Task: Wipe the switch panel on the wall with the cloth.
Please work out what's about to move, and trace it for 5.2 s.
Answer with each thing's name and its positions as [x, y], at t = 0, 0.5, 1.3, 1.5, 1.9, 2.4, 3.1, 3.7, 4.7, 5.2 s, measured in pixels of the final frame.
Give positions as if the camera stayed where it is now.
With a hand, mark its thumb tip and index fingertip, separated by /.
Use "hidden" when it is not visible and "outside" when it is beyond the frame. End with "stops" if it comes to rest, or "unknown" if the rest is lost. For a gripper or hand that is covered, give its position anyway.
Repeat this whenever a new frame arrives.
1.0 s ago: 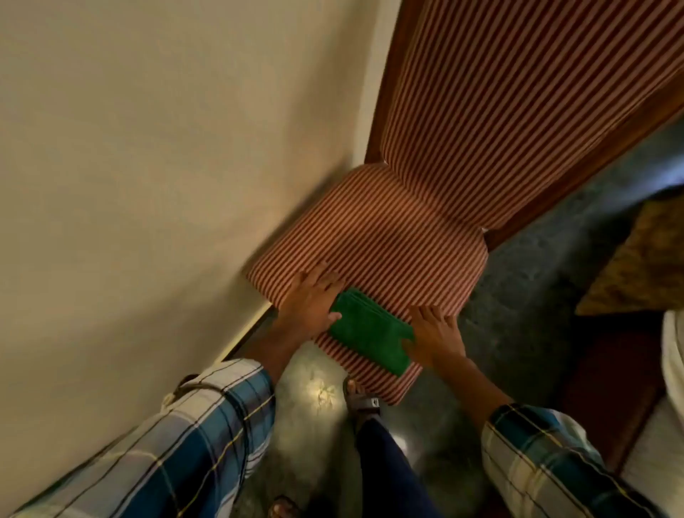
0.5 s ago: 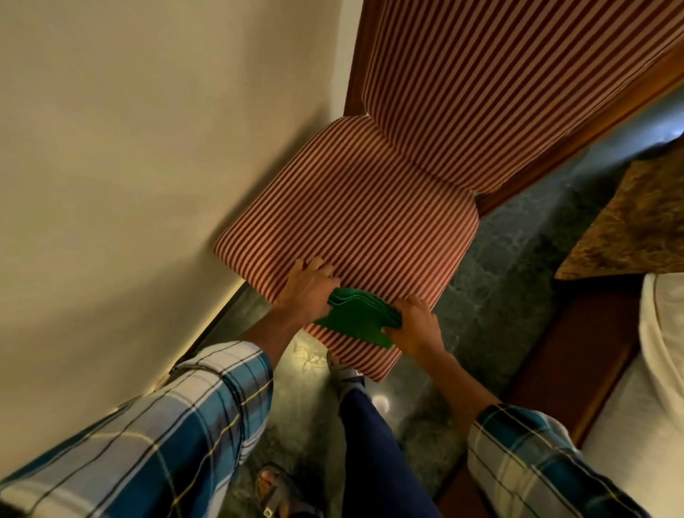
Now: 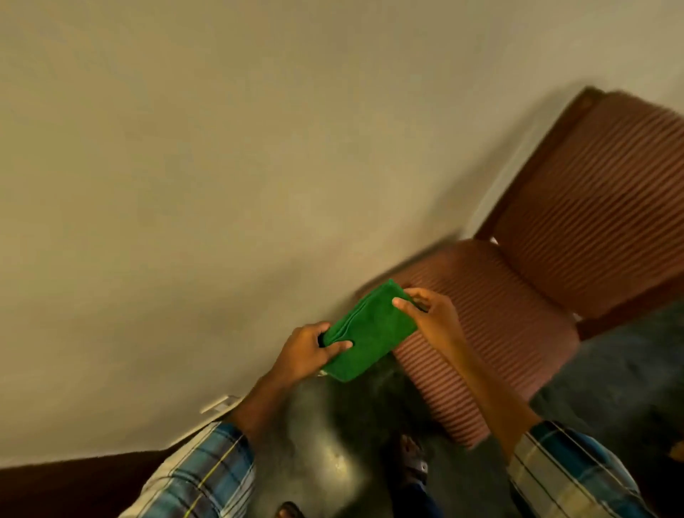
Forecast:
folded green cloth: [370, 330] outside outside outside outside outside outside outside outside outside
left hand: [348, 345]/[335, 346] outside outside outside unknown
right hand: [395, 303]/[397, 299] outside unknown

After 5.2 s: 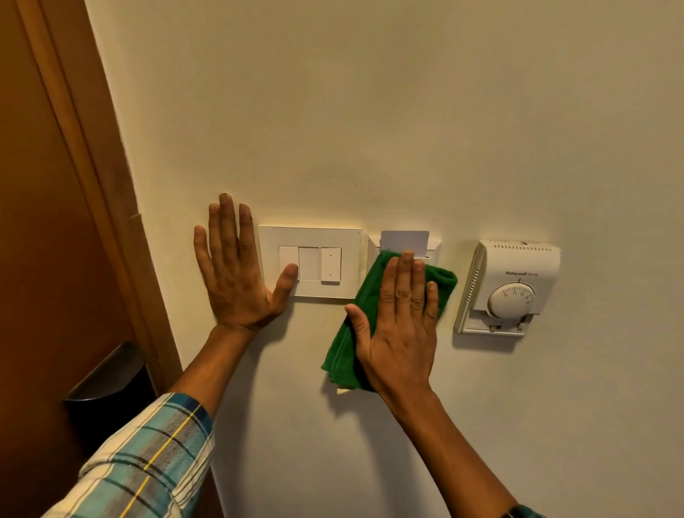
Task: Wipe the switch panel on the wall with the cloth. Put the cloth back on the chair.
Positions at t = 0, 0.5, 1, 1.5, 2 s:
folded green cloth: [383, 318] [383, 321] [401, 331] [571, 426] outside
left hand: [292, 253]/[233, 202] [294, 255]/[237, 203] [290, 255]/[237, 206] [571, 478]/[517, 441] outside
right hand: [353, 301]/[400, 257] [368, 300]/[408, 257] [437, 304]/[455, 262] [644, 407]/[654, 409] outside

